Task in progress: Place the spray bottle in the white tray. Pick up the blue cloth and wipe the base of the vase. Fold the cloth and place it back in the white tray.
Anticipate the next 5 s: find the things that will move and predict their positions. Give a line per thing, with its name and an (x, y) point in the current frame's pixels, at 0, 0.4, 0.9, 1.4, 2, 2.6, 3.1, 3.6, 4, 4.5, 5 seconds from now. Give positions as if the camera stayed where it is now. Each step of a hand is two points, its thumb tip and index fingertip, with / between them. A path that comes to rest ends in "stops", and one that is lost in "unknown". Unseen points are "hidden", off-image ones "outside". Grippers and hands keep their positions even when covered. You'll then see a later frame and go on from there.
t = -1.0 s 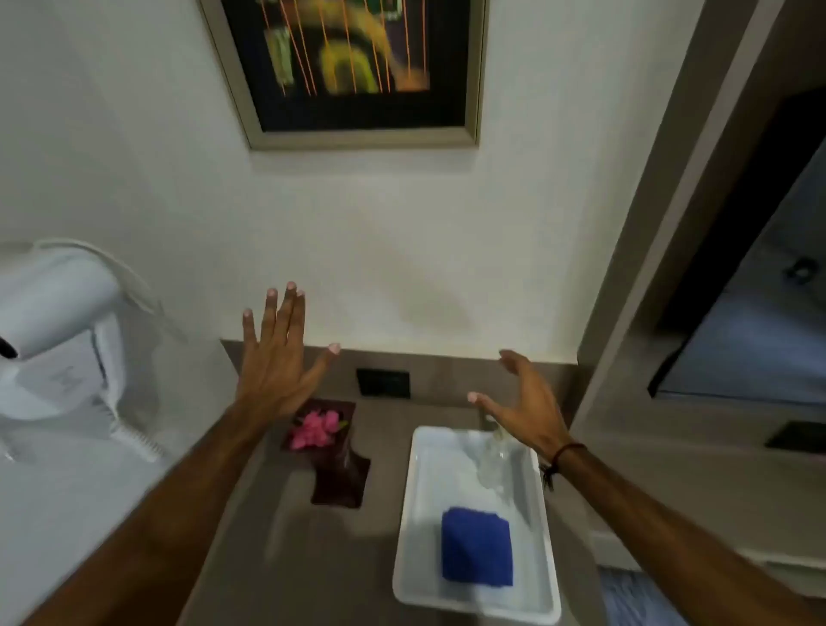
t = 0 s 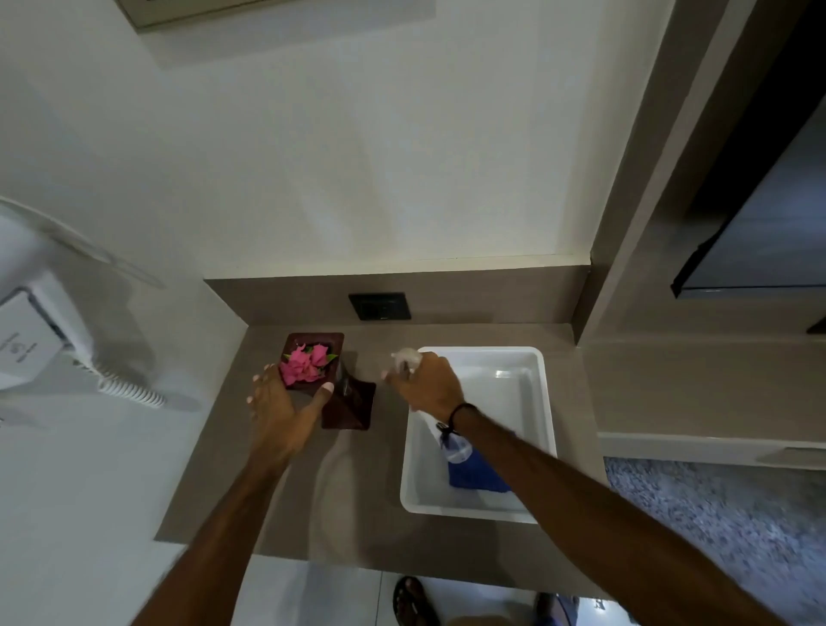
clear spray bottle: (430, 407) (428, 398) (502, 367) stops
blue cloth: (475, 471) (475, 471) (475, 471) (474, 456) (425, 396) (350, 376) (337, 379) (354, 381) (338, 377) (412, 377) (468, 439)
left hand: (329, 384)/(280, 366) (329, 382)/(283, 365) (329, 383)/(272, 365) (330, 384)/(283, 369) (333, 384)/(290, 373) (333, 384)/(285, 370) (330, 383)/(285, 369) (330, 383)/(284, 367) (329, 382)/(280, 367) (406, 370)/(399, 371) (452, 434)/(440, 417)
right hand: (381, 372)/(400, 382) (386, 355)/(401, 365) (490, 339)/(488, 348) (472, 456)/(497, 427) (421, 389)/(436, 386) (354, 403)/(353, 386) (347, 397)/(346, 394) (363, 407)/(359, 398) (353, 381)/(348, 374) (429, 373)/(426, 363) (477, 439)/(495, 442)

